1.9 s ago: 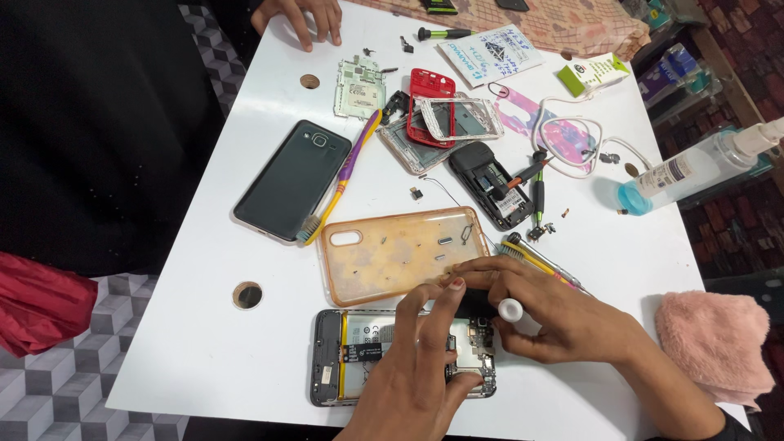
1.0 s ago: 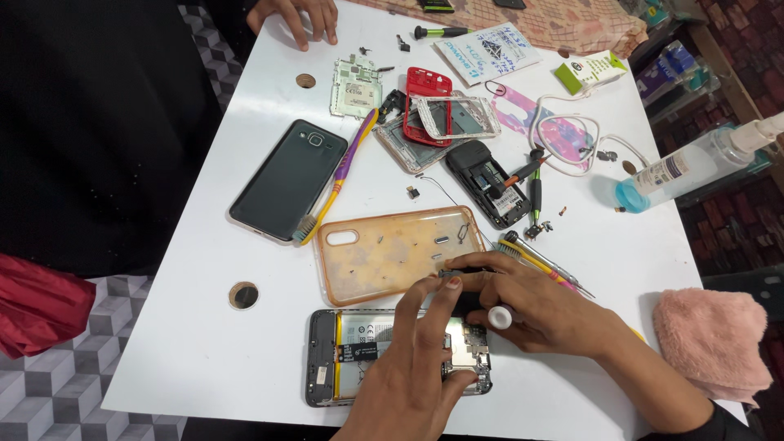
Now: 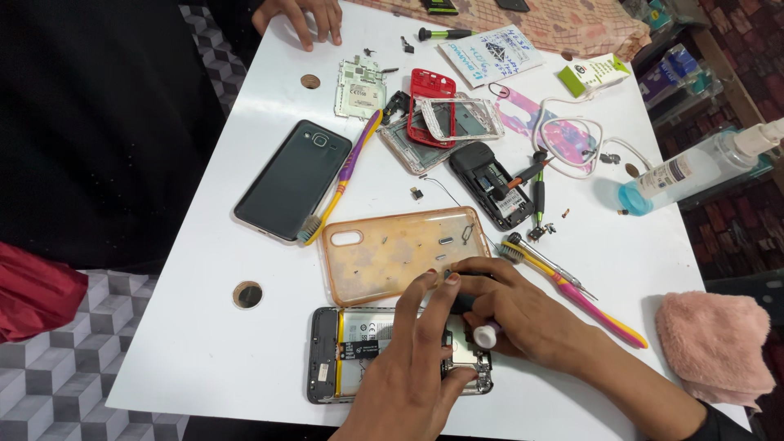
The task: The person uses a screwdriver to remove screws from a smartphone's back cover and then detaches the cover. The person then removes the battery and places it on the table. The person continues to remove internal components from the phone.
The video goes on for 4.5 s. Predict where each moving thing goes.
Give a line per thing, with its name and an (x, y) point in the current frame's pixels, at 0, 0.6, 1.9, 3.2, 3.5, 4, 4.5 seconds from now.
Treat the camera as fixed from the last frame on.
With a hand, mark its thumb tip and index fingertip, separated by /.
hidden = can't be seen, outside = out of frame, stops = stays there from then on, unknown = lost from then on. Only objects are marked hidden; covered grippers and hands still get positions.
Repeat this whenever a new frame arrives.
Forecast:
purple screwdriver with white cap: (488, 333) (493, 342) (502, 340) (488, 356) (486, 360) (481, 344) (497, 329)
right hand: (475, 337)/(480, 315) (468, 328)/(473, 322) (469, 322)/(490, 326) (465, 334)/(476, 323) (477, 339)/(480, 325) (478, 347)/(479, 328) (470, 335)/(487, 315)

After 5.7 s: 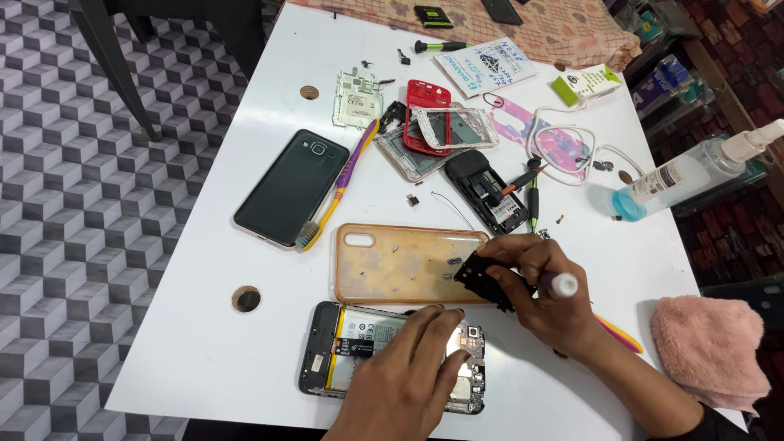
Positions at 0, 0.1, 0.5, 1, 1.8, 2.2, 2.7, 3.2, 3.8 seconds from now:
purple screwdriver with white cap: (551, 284) (554, 269) (559, 252) (557, 251) (543, 252) (543, 245) (543, 245) (540, 251) (547, 255)
black plastic motherboard cover: (489, 282) (489, 283) (497, 283) (499, 286) (496, 306) (510, 299) (504, 298) (498, 307) (480, 276)
left hand: (460, 358)/(448, 316) (460, 358)/(449, 317) (461, 358)/(449, 322) (460, 359)/(449, 323) (421, 328)/(422, 300) (470, 257)/(478, 251) (467, 269)/(471, 263) (466, 277)/(457, 269) (455, 249)/(449, 243)
right hand: (496, 270)/(528, 273) (501, 266)/(533, 269) (508, 259)/(541, 258) (506, 261)/(538, 258) (493, 274)/(527, 262) (498, 272)/(533, 254) (497, 271)/(531, 254) (492, 279)/(526, 260) (490, 301)/(532, 264)

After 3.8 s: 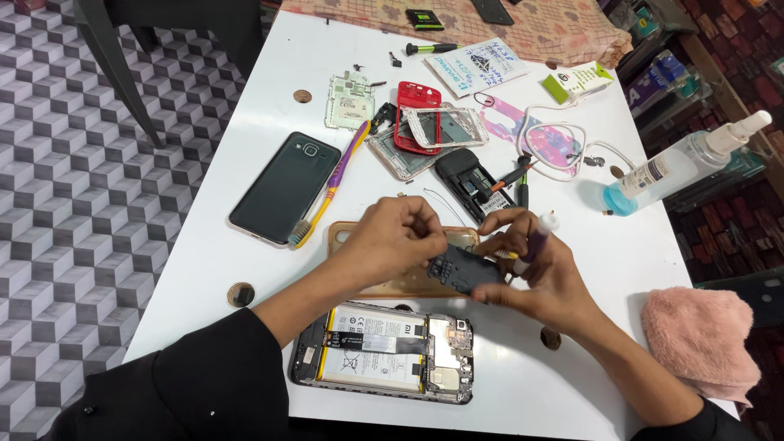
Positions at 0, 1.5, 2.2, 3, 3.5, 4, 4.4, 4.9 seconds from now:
purple screwdriver with white cap: (532, 247) (550, 240) (554, 241) (553, 236) (561, 236) (568, 237) (524, 267) (512, 275)
black plastic motherboard cover: (467, 269) (490, 233) (494, 235) (487, 236) (495, 229) (487, 223) (471, 255) (466, 263)
left hand: (443, 244)/(437, 238) (439, 229)/(448, 227) (442, 234)/(448, 206) (438, 211)/(433, 210) (445, 210)/(412, 239) (448, 225)/(425, 231) (413, 363)/(406, 316) (449, 426)/(450, 328)
right hand: (476, 294)/(517, 257) (507, 238)/(539, 249) (507, 238)/(541, 250) (502, 239)/(544, 255) (515, 228)/(545, 250) (517, 231)/(555, 250) (512, 262)/(522, 260) (505, 276)/(508, 261)

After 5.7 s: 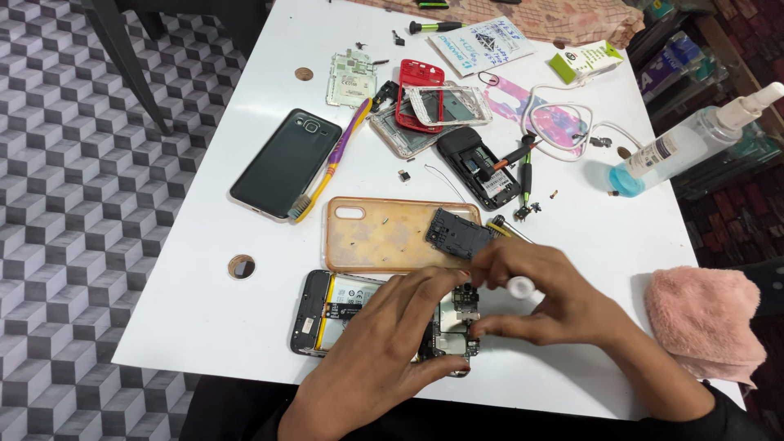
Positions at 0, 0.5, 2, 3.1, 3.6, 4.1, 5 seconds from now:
purple screwdriver with white cap: (522, 288) (512, 282) (534, 280) (542, 274) (551, 265) (434, 304) (431, 312)
opened smartphone with exposed battery: (385, 322) (383, 324) (392, 324) (429, 335) stops
phone motherboard with silver shields: (456, 321) (450, 324) (501, 310) (515, 292) (478, 283) stops
left hand: (464, 369)/(454, 275) (439, 334)/(436, 271) (394, 359)/(398, 309) (362, 379)/(363, 292) (353, 382)/(356, 299) (353, 375)/(361, 307) (341, 337)/(352, 295)
right hand: (477, 326)/(503, 287) (466, 303)/(502, 299) (503, 288)/(538, 282) (501, 285)/(531, 265) (518, 248)/(505, 291) (396, 332)/(420, 277) (390, 345)/(428, 262)

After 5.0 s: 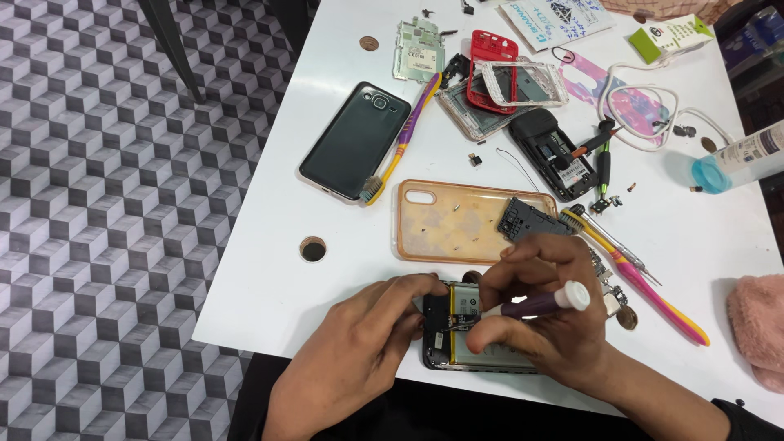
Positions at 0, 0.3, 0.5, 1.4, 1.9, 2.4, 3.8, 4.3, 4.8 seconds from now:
purple screwdriver with white cap: (521, 309) (518, 307) (509, 312) (483, 313) (504, 310) (493, 312) (498, 317) (497, 311) (512, 260)
opened smartphone with exposed battery: (502, 328) (505, 334) (504, 333) (506, 333) (507, 334) (506, 346) (510, 337) (510, 338) (516, 334)
left hand: (419, 326)/(433, 285) (429, 350)/(438, 287) (434, 363)/(438, 285) (441, 379)/(435, 287) (441, 376)/(432, 282) (441, 365)/(425, 293) (449, 385)/(436, 316) stops
right hand: (472, 340)/(519, 257) (466, 334)/(546, 285) (462, 350)/(536, 292) (481, 343)/(509, 298) (503, 334)/(544, 293) (488, 338)/(527, 283) (500, 332)/(532, 300) (495, 335)/(536, 282) (514, 288)/(551, 201)

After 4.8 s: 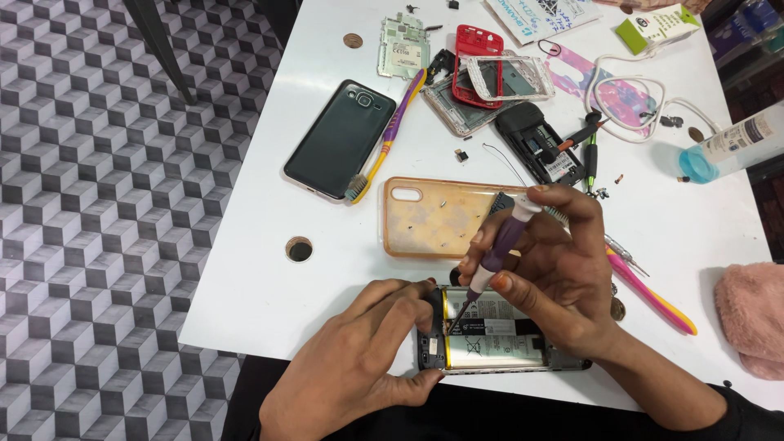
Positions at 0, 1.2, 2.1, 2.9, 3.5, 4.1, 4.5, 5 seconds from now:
purple screwdriver with white cap: (495, 255) (498, 216) (545, 186) (543, 197) (540, 207) (612, 196) (554, 188) (550, 279)
opened smartphone with exposed battery: (502, 328) (503, 328) (505, 329) (508, 329) (508, 329) (528, 332) (534, 334) (523, 336)
narrow black speaker module: (431, 333) (431, 333) (431, 333) (427, 297) (400, 290) (392, 298) stops
left hand: (439, 381)/(424, 316) (434, 360)/(429, 308) (446, 380)/(431, 296) (407, 314)/(414, 294) (386, 338)/(394, 303) (510, 349)/(498, 319) (498, 372)/(480, 332) (460, 359)/(443, 327)
right hand: (498, 282)/(532, 194) (477, 235)/(478, 217) (518, 205)/(506, 192) (519, 224)/(500, 210) (531, 230)/(498, 218) (594, 226)/(564, 207) (535, 226)/(515, 223) (570, 359)/(548, 296)

